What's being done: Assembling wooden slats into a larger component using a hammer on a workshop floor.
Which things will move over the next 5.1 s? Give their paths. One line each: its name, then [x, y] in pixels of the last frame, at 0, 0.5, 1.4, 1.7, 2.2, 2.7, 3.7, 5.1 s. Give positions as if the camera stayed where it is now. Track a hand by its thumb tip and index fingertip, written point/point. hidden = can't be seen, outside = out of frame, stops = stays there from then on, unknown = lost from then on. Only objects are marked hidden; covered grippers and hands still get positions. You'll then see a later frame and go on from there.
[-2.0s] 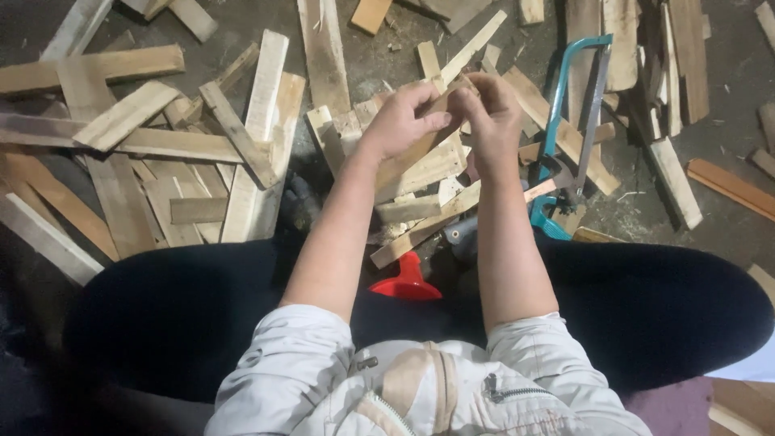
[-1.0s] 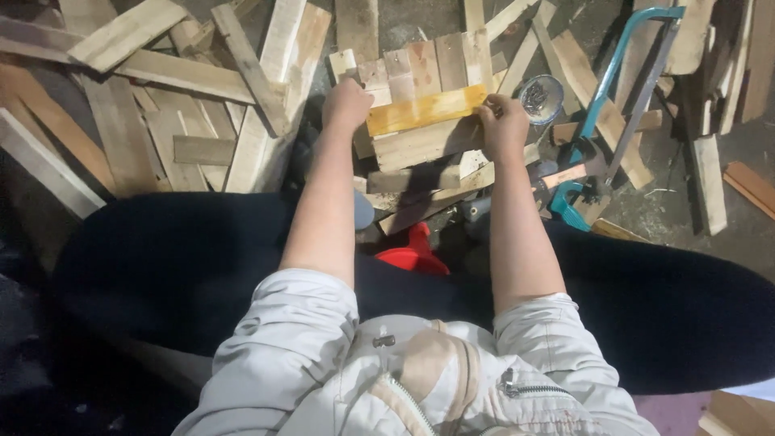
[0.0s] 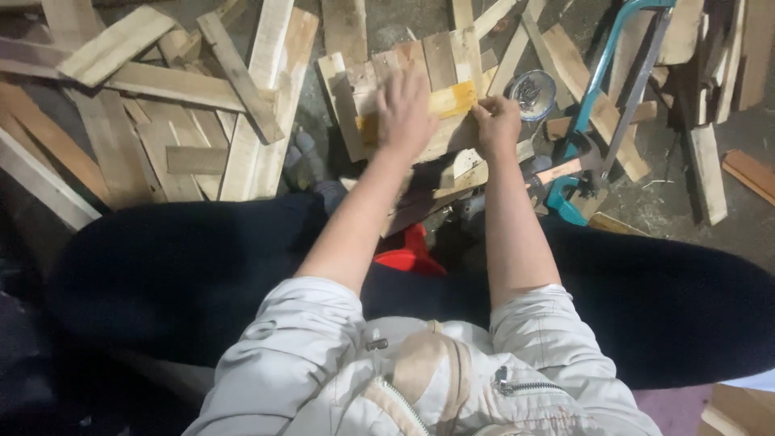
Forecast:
yellow varnished wooden slat: [418, 110] [412, 117] [429, 117] [427, 116] [425, 115] [427, 119] [416, 128] [549, 139]
wide pale orange wooden slat: outside outside outside outside outside outside outside [425, 102]
left hand: [436, 116]/[419, 72] [435, 126]/[433, 96] [438, 117]/[435, 102] [426, 111]/[429, 99] [422, 108]/[425, 96] [110, 48]/[103, 75] outside [381, 132]/[381, 99]
right hand: [476, 109]/[481, 104] [469, 104]/[487, 103] [477, 102]/[491, 108] [474, 106]/[498, 123] [470, 106]/[496, 124] [478, 110]/[496, 122] [434, 142]/[430, 99] [501, 108]/[505, 96]

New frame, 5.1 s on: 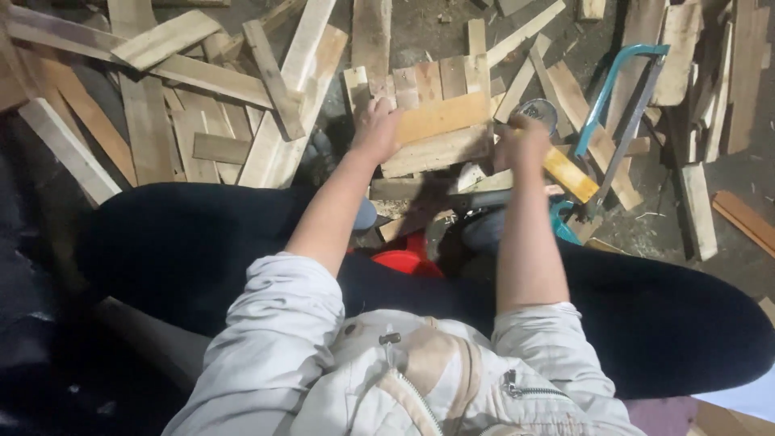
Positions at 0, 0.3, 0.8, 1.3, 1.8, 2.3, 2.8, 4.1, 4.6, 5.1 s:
wide pale orange wooden slat: [441, 117] [431, 121] [424, 124] [421, 123] [416, 126] [429, 133] stops
left hand: [396, 143]/[399, 112] [386, 143]/[383, 111] [372, 135]/[368, 136] [362, 127]/[368, 139] [363, 126]/[359, 129] outside [244, 18]/[241, 17] outside [254, 72]/[251, 61] [301, 108]/[267, 92]
right hand: [509, 131]/[514, 120] [467, 130]/[474, 125] [461, 131]/[473, 126] [468, 129]/[473, 125] [465, 129]/[470, 119] [315, 222]/[280, 237] [282, 295]/[271, 285] [294, 256]/[257, 265] [259, 327]/[250, 326] [285, 277]/[273, 232]

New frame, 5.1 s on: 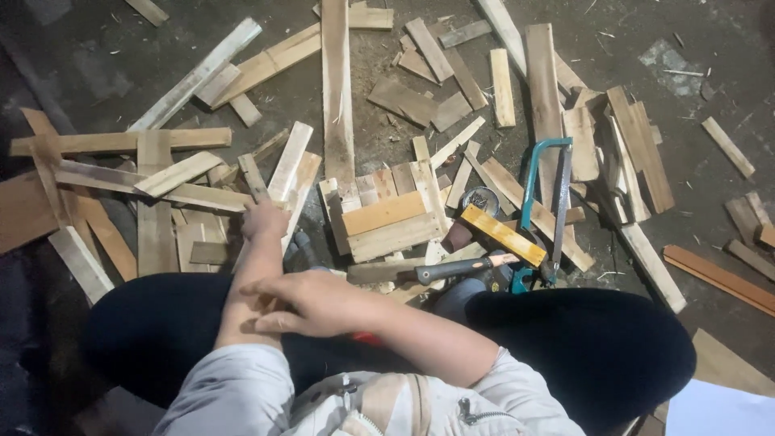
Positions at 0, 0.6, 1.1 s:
left hand: [290, 209]/[263, 200] [295, 221]/[263, 212] [277, 217]/[260, 210]
right hand: [259, 329]/[252, 296] [282, 323]/[275, 292] [281, 326]/[280, 298]

